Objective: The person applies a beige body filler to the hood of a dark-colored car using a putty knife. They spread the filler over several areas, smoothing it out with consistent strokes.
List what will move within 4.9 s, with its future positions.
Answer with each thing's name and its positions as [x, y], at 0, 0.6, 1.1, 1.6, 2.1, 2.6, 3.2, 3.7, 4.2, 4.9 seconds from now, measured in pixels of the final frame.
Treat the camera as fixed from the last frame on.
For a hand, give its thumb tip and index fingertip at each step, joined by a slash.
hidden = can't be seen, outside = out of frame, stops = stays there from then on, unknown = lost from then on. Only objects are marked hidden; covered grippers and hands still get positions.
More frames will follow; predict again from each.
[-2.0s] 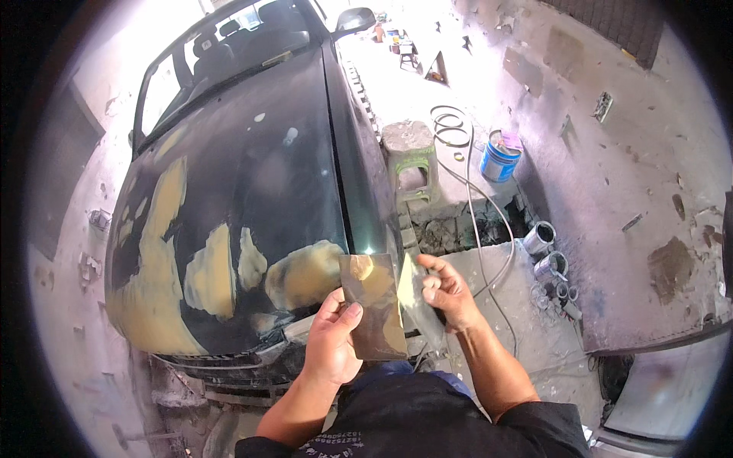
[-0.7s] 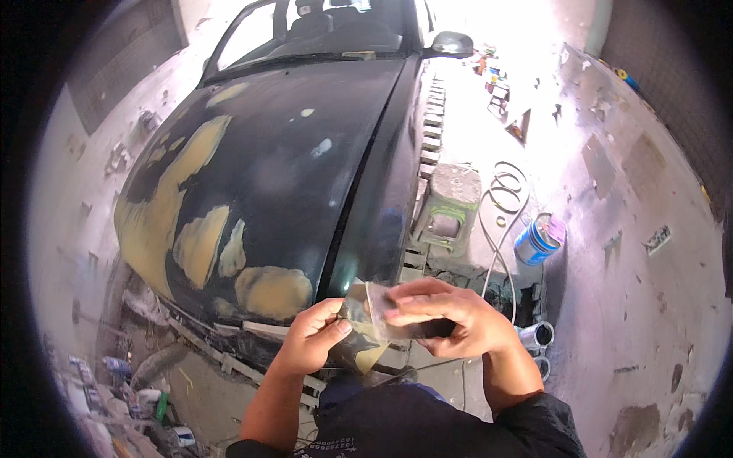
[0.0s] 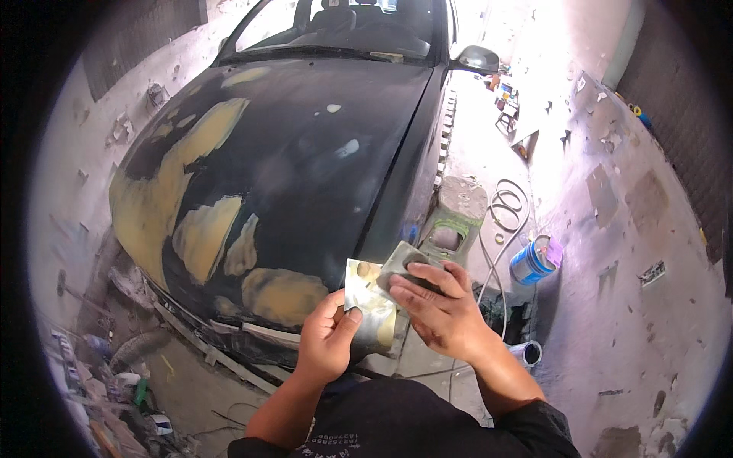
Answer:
wide metal scraper plate with beige filler: [371, 306] [282, 239] [287, 217] [289, 215] [289, 216] [290, 215] [290, 214] [316, 219] [294, 232] [294, 242]
small gray putty spreader: [408, 275] [397, 229] [375, 202] [380, 212] [377, 219] [384, 207] [369, 199] [358, 210] [380, 181] [377, 192]
left hand: [356, 311]/[359, 289] [265, 241]/[268, 228] [273, 220]/[274, 210] [275, 220]/[275, 209] [276, 220]/[276, 211] [276, 220]/[277, 209] [277, 220]/[278, 209] [299, 227]/[301, 215] [275, 240]/[276, 228] [274, 248]/[276, 235]
right hand: [417, 312]/[396, 288] [417, 245]/[391, 226] [395, 219]/[364, 210] [399, 231]/[370, 219] [398, 241]/[367, 228] [404, 224]/[375, 215] [389, 218]/[360, 202] [375, 244]/[349, 208] [391, 201]/[376, 178] [387, 211]/[368, 191]

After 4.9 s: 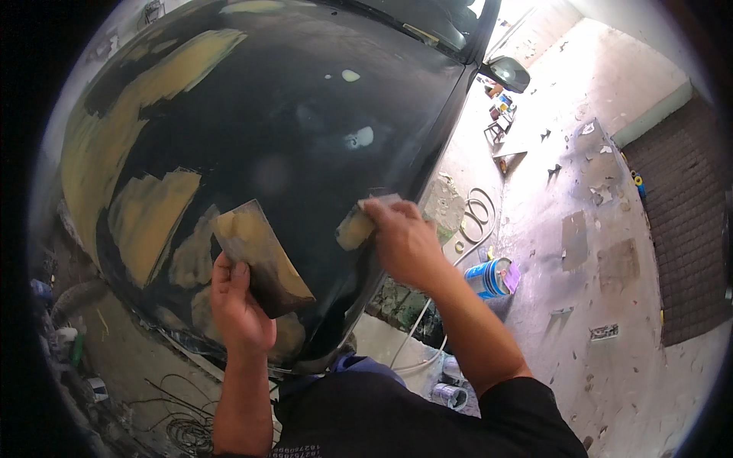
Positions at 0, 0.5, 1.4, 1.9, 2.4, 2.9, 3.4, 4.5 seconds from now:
wide metal scraper plate with beige filler: [263, 256] [266, 266] [265, 272] [262, 275] [266, 273] [269, 269] [317, 249] [294, 249]
small gray putty spreader: [381, 206] [394, 199] [380, 242] [363, 220] [377, 204] [400, 210] [416, 229] [389, 123]
left hand: [237, 263]/[240, 241] [243, 271]/[245, 250] [242, 280]/[244, 259] [239, 283]/[239, 260] [242, 279]/[244, 257] [248, 275]/[249, 253] [302, 269]/[277, 235] [285, 267]/[265, 250]
right hand: [389, 235]/[370, 201] [406, 225]/[385, 195] [398, 273]/[363, 252] [390, 249]/[351, 231] [401, 225]/[368, 207] [417, 238]/[389, 208] [421, 268]/[414, 230] [416, 133]/[381, 119]

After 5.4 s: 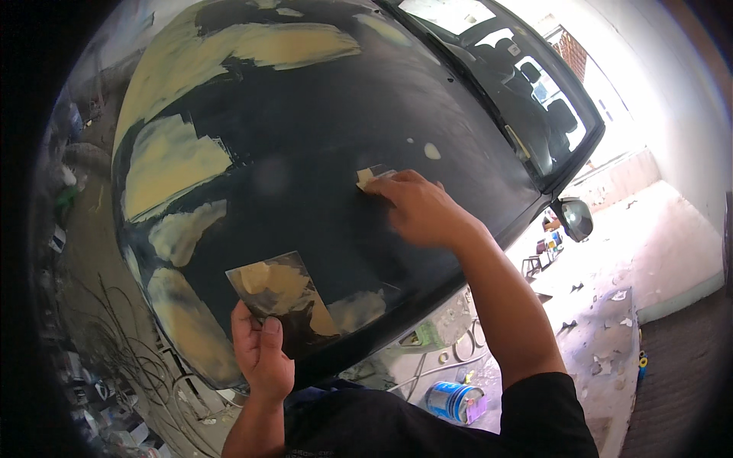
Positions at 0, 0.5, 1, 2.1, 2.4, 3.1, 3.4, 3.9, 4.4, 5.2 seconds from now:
wide metal scraper plate with beige filler: [283, 301] [284, 303] [285, 303] [279, 300] [299, 290] [277, 303] [280, 303] [278, 301] [320, 282] [275, 307]
small gray putty spreader: [379, 183] [377, 180] [386, 186] [392, 211] [374, 327] [366, 179] [404, 183] [403, 219] [414, 273] [405, 213]
left hand: [269, 324]/[253, 287] [270, 325]/[258, 287] [273, 327]/[259, 287] [265, 319]/[252, 286] [288, 316]/[271, 272] [262, 321]/[250, 286] [264, 321]/[253, 285] [263, 318]/[247, 282] [303, 311]/[282, 267] [264, 321]/[244, 284]
right hand: [396, 210]/[369, 184] [390, 204]/[368, 179] [398, 209]/[375, 184] [410, 239]/[388, 205] [393, 372]/[381, 347] [376, 212]/[357, 177] [412, 211]/[396, 180] [414, 243]/[397, 208] [416, 321]/[403, 289] [415, 242]/[394, 211]

